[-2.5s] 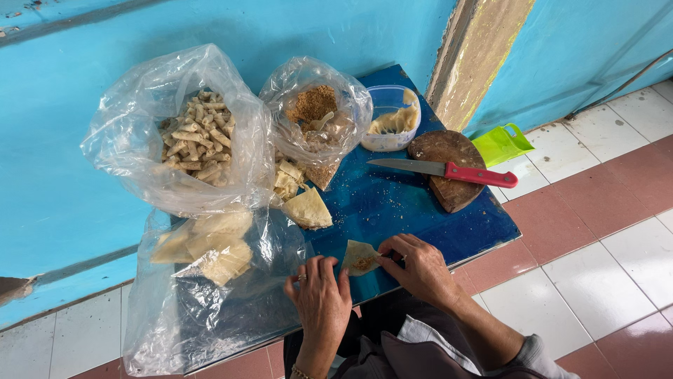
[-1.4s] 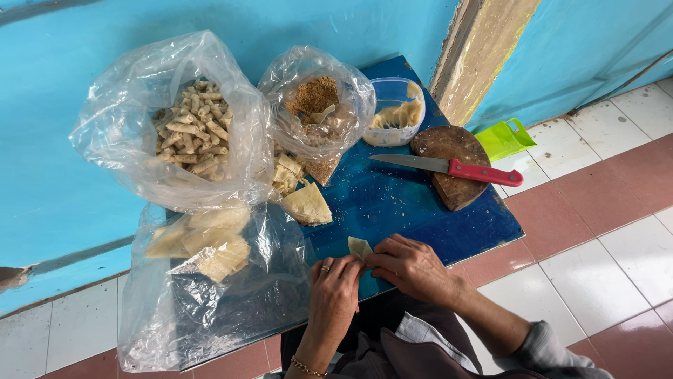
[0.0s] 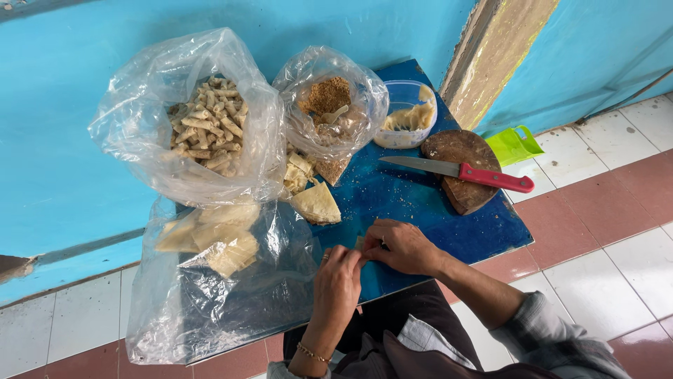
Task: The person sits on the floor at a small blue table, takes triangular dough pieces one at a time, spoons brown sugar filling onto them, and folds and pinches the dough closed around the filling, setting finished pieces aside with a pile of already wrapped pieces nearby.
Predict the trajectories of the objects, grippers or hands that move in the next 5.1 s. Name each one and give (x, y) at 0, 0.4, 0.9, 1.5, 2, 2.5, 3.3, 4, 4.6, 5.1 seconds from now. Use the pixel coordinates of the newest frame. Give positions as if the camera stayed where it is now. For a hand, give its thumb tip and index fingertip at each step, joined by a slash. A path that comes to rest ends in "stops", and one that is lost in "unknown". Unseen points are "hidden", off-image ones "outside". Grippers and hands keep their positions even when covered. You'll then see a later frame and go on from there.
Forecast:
triangular dough wrapper: (361, 245) (359, 244) (360, 244) (361, 241) (358, 236) (354, 220) hidden hidden hidden hidden
triangular dough wrapper: hidden hidden hidden hidden hidden hidden (312, 198) (318, 192) (363, 240) (371, 245)
left hand: (361, 260)/(361, 256) (357, 252)/(352, 252) (356, 252)/(356, 251) (360, 247)/(357, 237) (358, 241)/(354, 235) (346, 230)/(352, 242) (323, 233)/(318, 214) (342, 238)/(329, 211) (343, 247)/(346, 234) (359, 255)/(352, 241)
right hand: (366, 254)/(369, 246) (368, 259)/(369, 253) (370, 256)/(370, 249) (372, 246)/(365, 239) (371, 242)/(363, 231) (368, 225)/(355, 216) (329, 207)/(327, 193) (332, 180)/(331, 183) (394, 263)/(375, 246) (377, 160)/(376, 141)

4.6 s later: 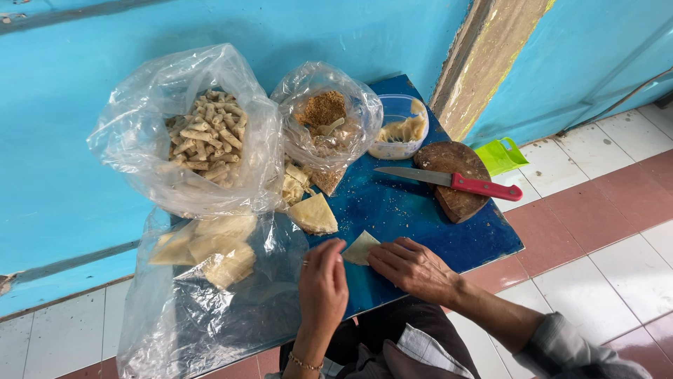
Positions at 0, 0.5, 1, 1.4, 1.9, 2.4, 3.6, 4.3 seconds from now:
small translucent plastic spoon: (331, 126) (331, 126) (328, 124) (326, 122) (359, 167) (371, 251) (369, 256) (317, 117)
left hand: (339, 257)/(342, 243) (355, 265)/(347, 251) (358, 261)/(349, 262) (356, 264)/(349, 263) (348, 271)/(341, 260) (351, 269)/(342, 250) (342, 275)/(334, 264) (348, 270)/(341, 270)
right hand: (390, 272)/(371, 256) (372, 170)/(370, 153) (327, 120)/(330, 120) (343, 117)/(342, 118) (383, 161)/(379, 166) (403, 251)/(393, 243) (403, 263)/(391, 257) (334, 127)/(322, 113)

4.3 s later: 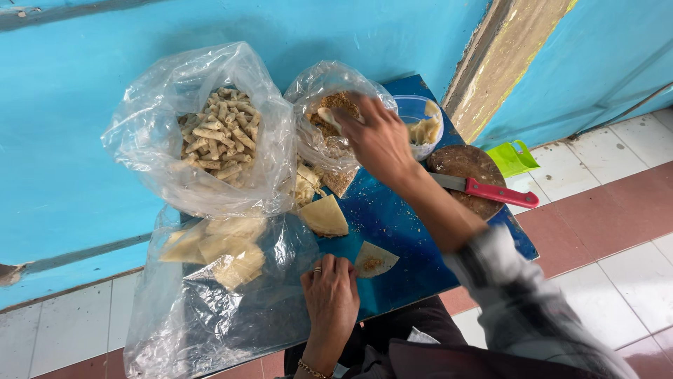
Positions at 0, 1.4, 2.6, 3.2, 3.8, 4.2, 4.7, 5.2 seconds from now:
triangular dough wrapper: (373, 260) (370, 256) (366, 251) (363, 249) (370, 250) (372, 249) (372, 251) (366, 249)
left hand: (356, 272)/(349, 271) (368, 273)/(366, 263) (363, 257)/(356, 258) (362, 255)/(356, 257) (367, 259)/(365, 252) (369, 258)/(368, 253) (366, 260)/(367, 252) (364, 255)/(363, 252)
right hand: (346, 127)/(334, 113) (381, 277)/(378, 260) (373, 270)/(371, 260) (370, 264)/(371, 256) (391, 200)/(391, 179) (419, 151)/(416, 142) (394, 249)/(368, 240) (375, 258)/(376, 250)

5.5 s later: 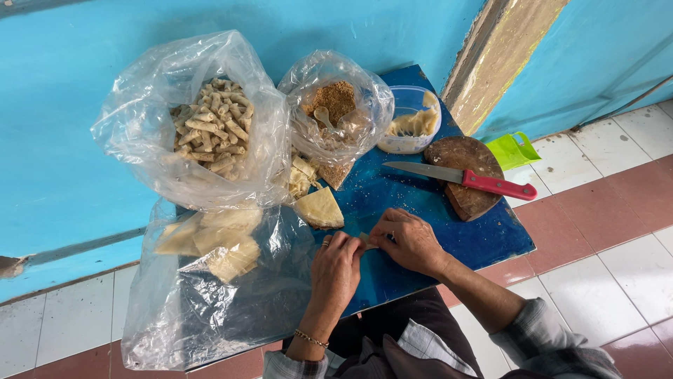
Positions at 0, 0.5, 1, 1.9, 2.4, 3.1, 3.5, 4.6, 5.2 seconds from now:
triangular dough wrapper: (366, 242) (359, 240) (358, 236) (331, 115) stops
triangular dough wrapper: hidden hidden hidden hidden (315, 202) (320, 204) (322, 205) (373, 252) (377, 253)
left hand: (362, 250)/(361, 248) (358, 244)/(354, 244) (360, 244)/(358, 238) (306, 228)/(300, 219) (307, 226)/(312, 222) (309, 227)/(315, 223) (331, 239)/(328, 215) (355, 275)/(357, 259) (359, 280)/(361, 260)
right hand: (370, 242)/(373, 236) (366, 244)/(369, 240) (373, 241)/(362, 227) (323, 188)/(319, 176) (328, 215)/(331, 207) (328, 207)/(330, 203) (329, 191)/(331, 189) (407, 226)/(400, 216) (431, 151)/(421, 136)

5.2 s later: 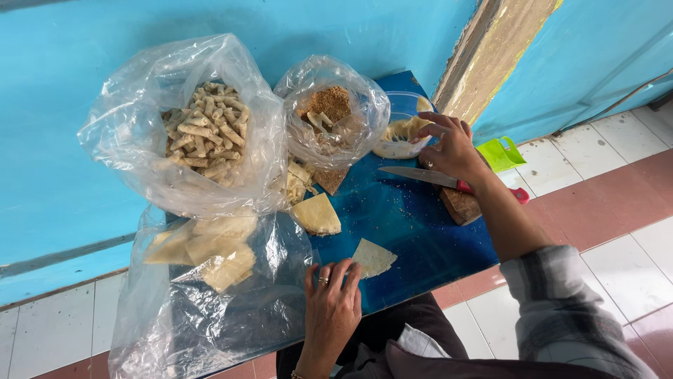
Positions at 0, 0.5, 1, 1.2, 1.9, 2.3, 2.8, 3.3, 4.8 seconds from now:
small translucent plastic spoon: (317, 122) (317, 122) (317, 122) (317, 122) hidden hidden hidden (328, 115) (373, 252)
left hand: (355, 285)/(356, 266) (356, 287)/(356, 268) (358, 286)/(358, 265) (357, 287)/(356, 267) (363, 287)/(361, 268) (366, 285)/(363, 267) (366, 284)/(363, 267) (360, 283)/(360, 269) (350, 270)/(356, 253)
right hand: (424, 155)/(414, 141) (391, 261)/(359, 244) (398, 230)/(364, 231) (390, 258)/(362, 248) (333, 115)/(336, 114) (333, 116)/(335, 113) (331, 115)/(329, 111) (342, 115)/(335, 116) (393, 253)/(379, 243)

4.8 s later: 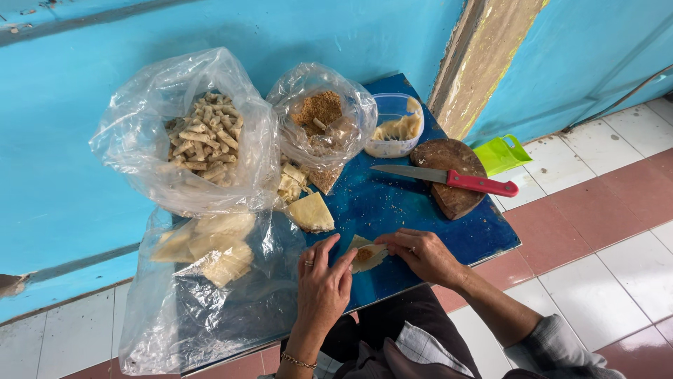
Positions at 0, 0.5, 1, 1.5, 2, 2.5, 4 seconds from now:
small translucent plastic spoon: (371, 249) (373, 247) (372, 249) (370, 208) hidden hidden hidden
left hand: (348, 267)/(353, 250) (356, 274)/(360, 254) (354, 277)/(358, 261) (344, 274)/(338, 269) (351, 272)/(344, 273) (344, 269)/(340, 270) (357, 259)/(351, 259)
right hand: (391, 250)/(377, 240) (392, 250)/(377, 240) (394, 251)/(378, 241) (395, 203)/(389, 203) (329, 134)/(308, 118) (382, 255)/(387, 248) (362, 259)/(367, 251)

